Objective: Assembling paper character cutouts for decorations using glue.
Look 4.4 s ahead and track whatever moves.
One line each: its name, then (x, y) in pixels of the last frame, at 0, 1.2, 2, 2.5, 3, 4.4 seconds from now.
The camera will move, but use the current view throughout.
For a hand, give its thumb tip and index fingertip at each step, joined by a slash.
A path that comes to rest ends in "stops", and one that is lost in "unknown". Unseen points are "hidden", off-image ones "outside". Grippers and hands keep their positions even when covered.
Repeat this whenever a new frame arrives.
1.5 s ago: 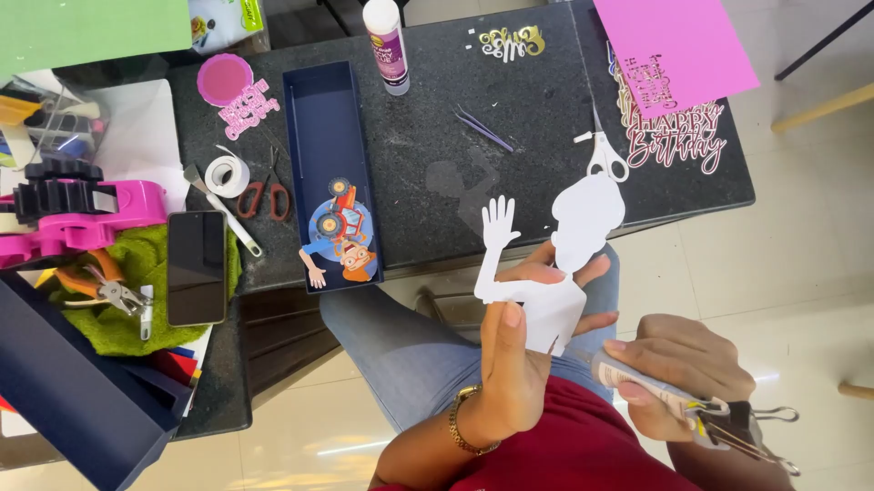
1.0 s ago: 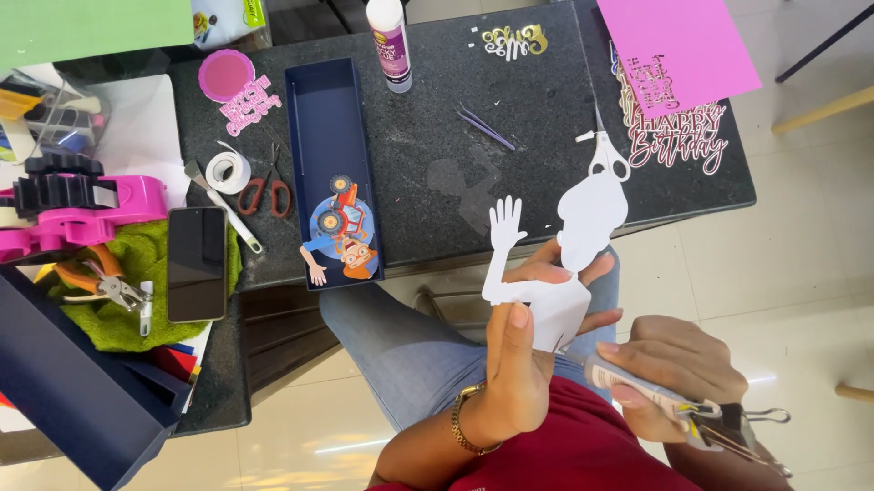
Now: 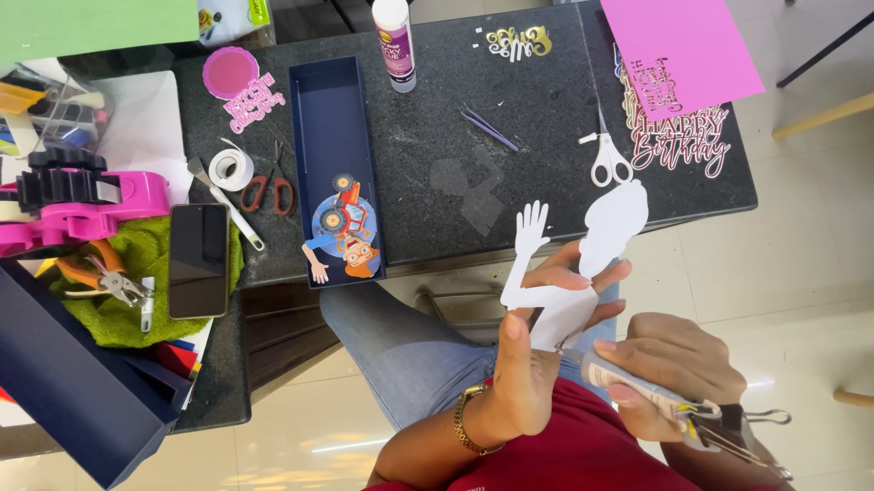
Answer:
waving paper character cutout with white back: (580, 284) (600, 284) (621, 288) (625, 290) (629, 291) (621, 290)
glue tube with binder clips: (645, 391) (664, 377) (685, 377) (688, 383) (731, 366) (732, 350)
left hand: (511, 315)/(586, 291) (524, 340)/(625, 285) (567, 320)/(637, 306) (567, 323)/(641, 313) (574, 326)/(646, 307) (568, 324)/(642, 317)
right hand: (616, 382)/(608, 346) (650, 367)/(631, 321) (670, 379)/(653, 321) (676, 380)/(657, 326) (737, 361)/(704, 303) (734, 338)/(707, 294)

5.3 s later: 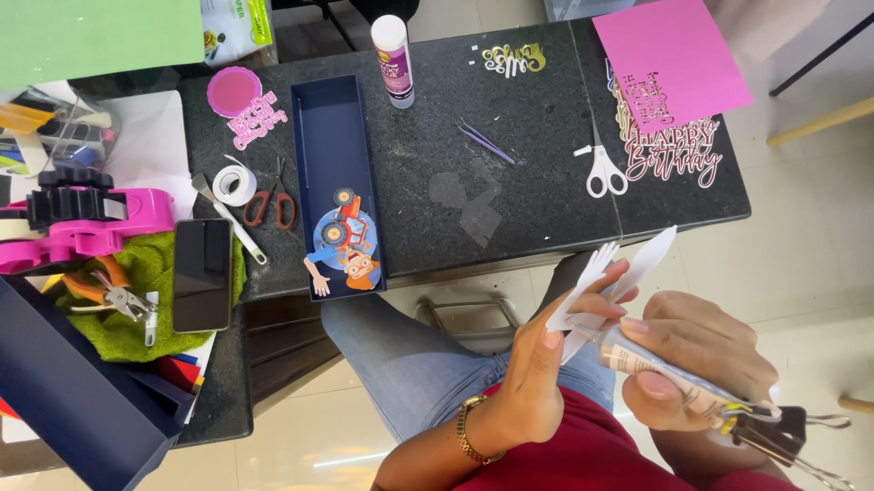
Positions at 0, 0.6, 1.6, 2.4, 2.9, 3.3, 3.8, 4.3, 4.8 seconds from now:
waving paper character cutout with white back: (597, 297) (583, 293) (581, 302) (588, 309) (577, 286) (565, 285) (544, 295) (552, 304) (587, 326)
glue tube with binder clips: (669, 378) (658, 388) (684, 367) (714, 354) (786, 279) (764, 234) (727, 227) (771, 298) (717, 371)
left hand: (549, 331)/(622, 316) (531, 339)/(607, 307) (526, 342)/(590, 290) (528, 332)/(594, 285) (515, 298)/(572, 275) (503, 298)/(552, 283) (489, 320)/(540, 307) (497, 320)/(556, 306) (541, 353)/(601, 343)
right hand: (650, 373)/(634, 324) (642, 382)/(628, 334) (676, 368)/(656, 318) (711, 338)/(685, 299) (820, 262)/(748, 262) (806, 217)/(744, 221) (736, 217)/(708, 215) (787, 276)/(763, 277) (701, 366)/(677, 309)

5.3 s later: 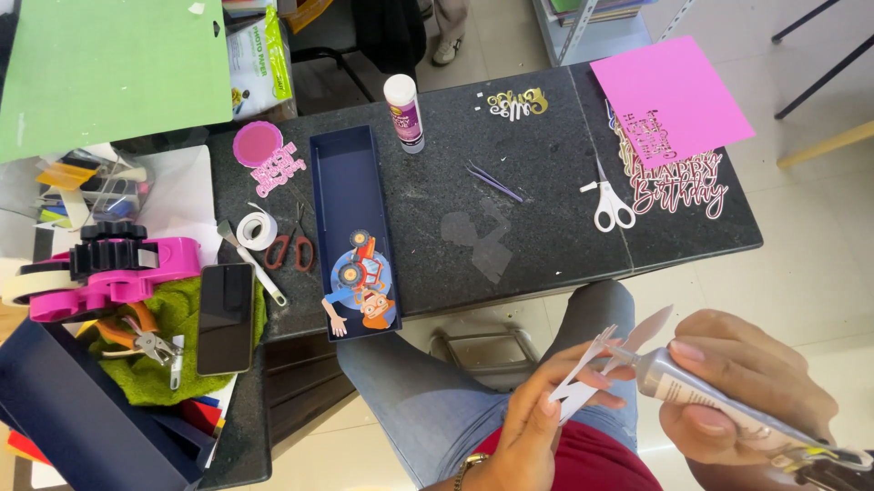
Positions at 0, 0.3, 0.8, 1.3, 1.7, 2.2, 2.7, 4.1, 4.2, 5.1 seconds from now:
waving paper character cutout with white back: (591, 368) (592, 368) (595, 369) (594, 368) (590, 368) (590, 368) (591, 369) (593, 369) (590, 363) (449, 335)
glue tube with binder clips: (720, 405) (711, 409) (725, 405) (720, 402) (717, 415) (723, 401) (731, 404) (727, 422) (787, 403) (566, 192)
left hand: (549, 397)/(610, 383) (548, 394)/(608, 381) (549, 398)/(609, 384) (551, 396)/(606, 385) (546, 398)/(603, 385) (550, 398)/(607, 386) (547, 394)/(604, 382) (547, 389)/(599, 382) (534, 376)/(589, 369) (421, 361)/(445, 337)
right hand: (707, 400)/(682, 343) (694, 410)/(672, 351) (729, 399)/(698, 344) (719, 397)/(690, 342) (720, 421)/(689, 355) (722, 392)/(694, 340) (733, 397)/(699, 345) (729, 435)/(690, 368) (848, 453)/(788, 363) (595, 184)/(564, 174)

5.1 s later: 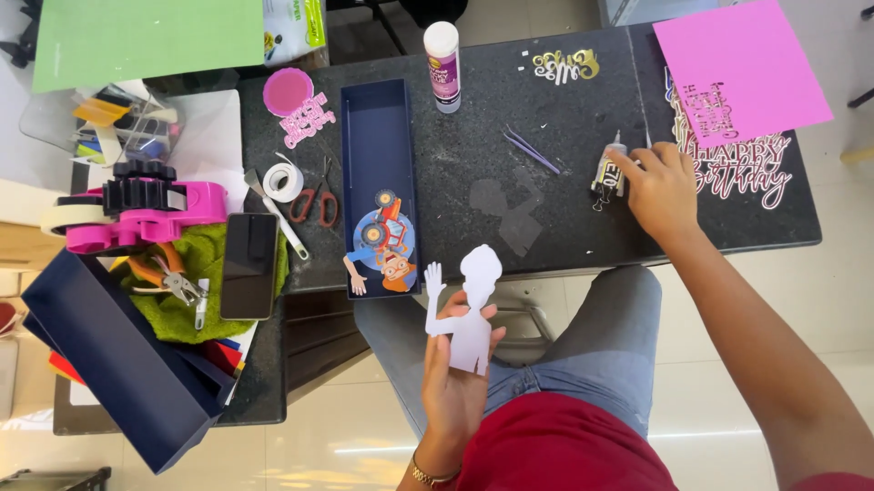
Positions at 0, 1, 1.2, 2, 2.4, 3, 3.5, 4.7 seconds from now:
waving paper character cutout with white back: (472, 312) (519, 302) (518, 303) (526, 311) (537, 316) (534, 307) (544, 302) (529, 231)
left hand: (442, 336)/(468, 315) (537, 338)/(531, 325) (535, 336)/(530, 325) (522, 341)/(533, 335) (528, 346)/(548, 345) (554, 344)/(547, 337) (556, 336)/(579, 333) (504, 255)/(504, 219)
right hand: (644, 166)/(611, 151) (546, 341)/(548, 335) (574, 343)/(576, 336) (663, 254)/(665, 252) (684, 306)/(684, 267) (675, 312)/(753, 262) (575, 328)/(568, 320) (554, 249)/(548, 231)

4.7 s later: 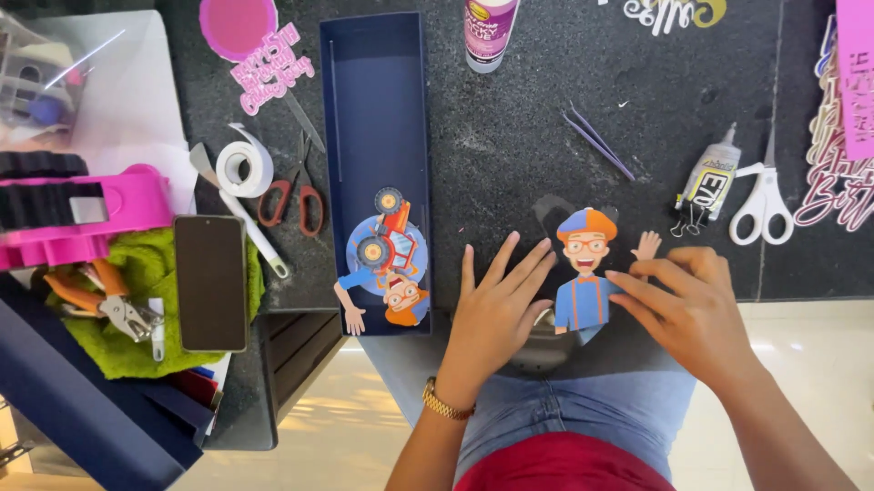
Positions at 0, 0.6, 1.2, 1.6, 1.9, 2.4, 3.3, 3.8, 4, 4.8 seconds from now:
waving paper character cutout with white back: (586, 271) (560, 251) (558, 250) (557, 250) (558, 250) (558, 250) (555, 263) (551, 301) (551, 325) (580, 404)
left hand: (548, 301)/(554, 255) (534, 266)/(522, 229) (538, 264)/(524, 230) (549, 266)/(535, 223) (559, 267)/(541, 221) (559, 267)/(541, 221) (545, 320)/(554, 320) (560, 344)/(563, 353) (562, 368)/(560, 371) (607, 430)/(581, 406)
right hand: (615, 296)/(612, 275) (595, 268)/(585, 249) (592, 266)/(583, 250) (590, 267)/(583, 250) (591, 267)/(582, 250) (592, 264)/(582, 249) (591, 274)/(583, 262) (627, 331)/(624, 325) (599, 334)/(586, 327) (649, 414)/(639, 404)

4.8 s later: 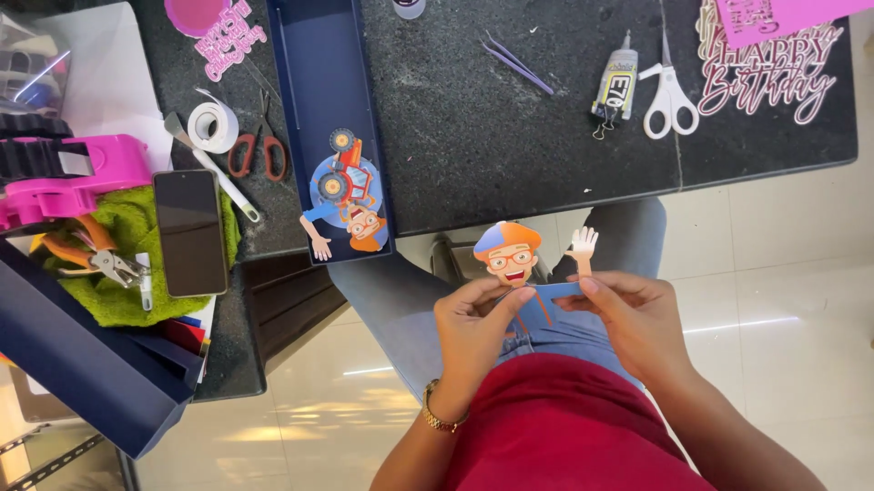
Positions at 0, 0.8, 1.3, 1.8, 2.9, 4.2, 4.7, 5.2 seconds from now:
waving paper character cutout with white back: (520, 282) (531, 306) (542, 326) (541, 330) (535, 334) (534, 333) (528, 310) (568, 264)
left hand: (538, 289)/(519, 280) (549, 314)/(533, 301) (553, 334)/(546, 321) (550, 338)/(544, 329) (546, 344)/(540, 331) (550, 347)/(540, 324) (544, 327)/(531, 303) (541, 331)/(545, 311)
right hand: (583, 284)/(575, 280) (596, 313)/(591, 304) (644, 284)/(644, 273) (650, 284)/(629, 275) (657, 265)/(690, 201) (660, 268)/(670, 320) (598, 344)/(585, 328) (602, 322)/(599, 325)

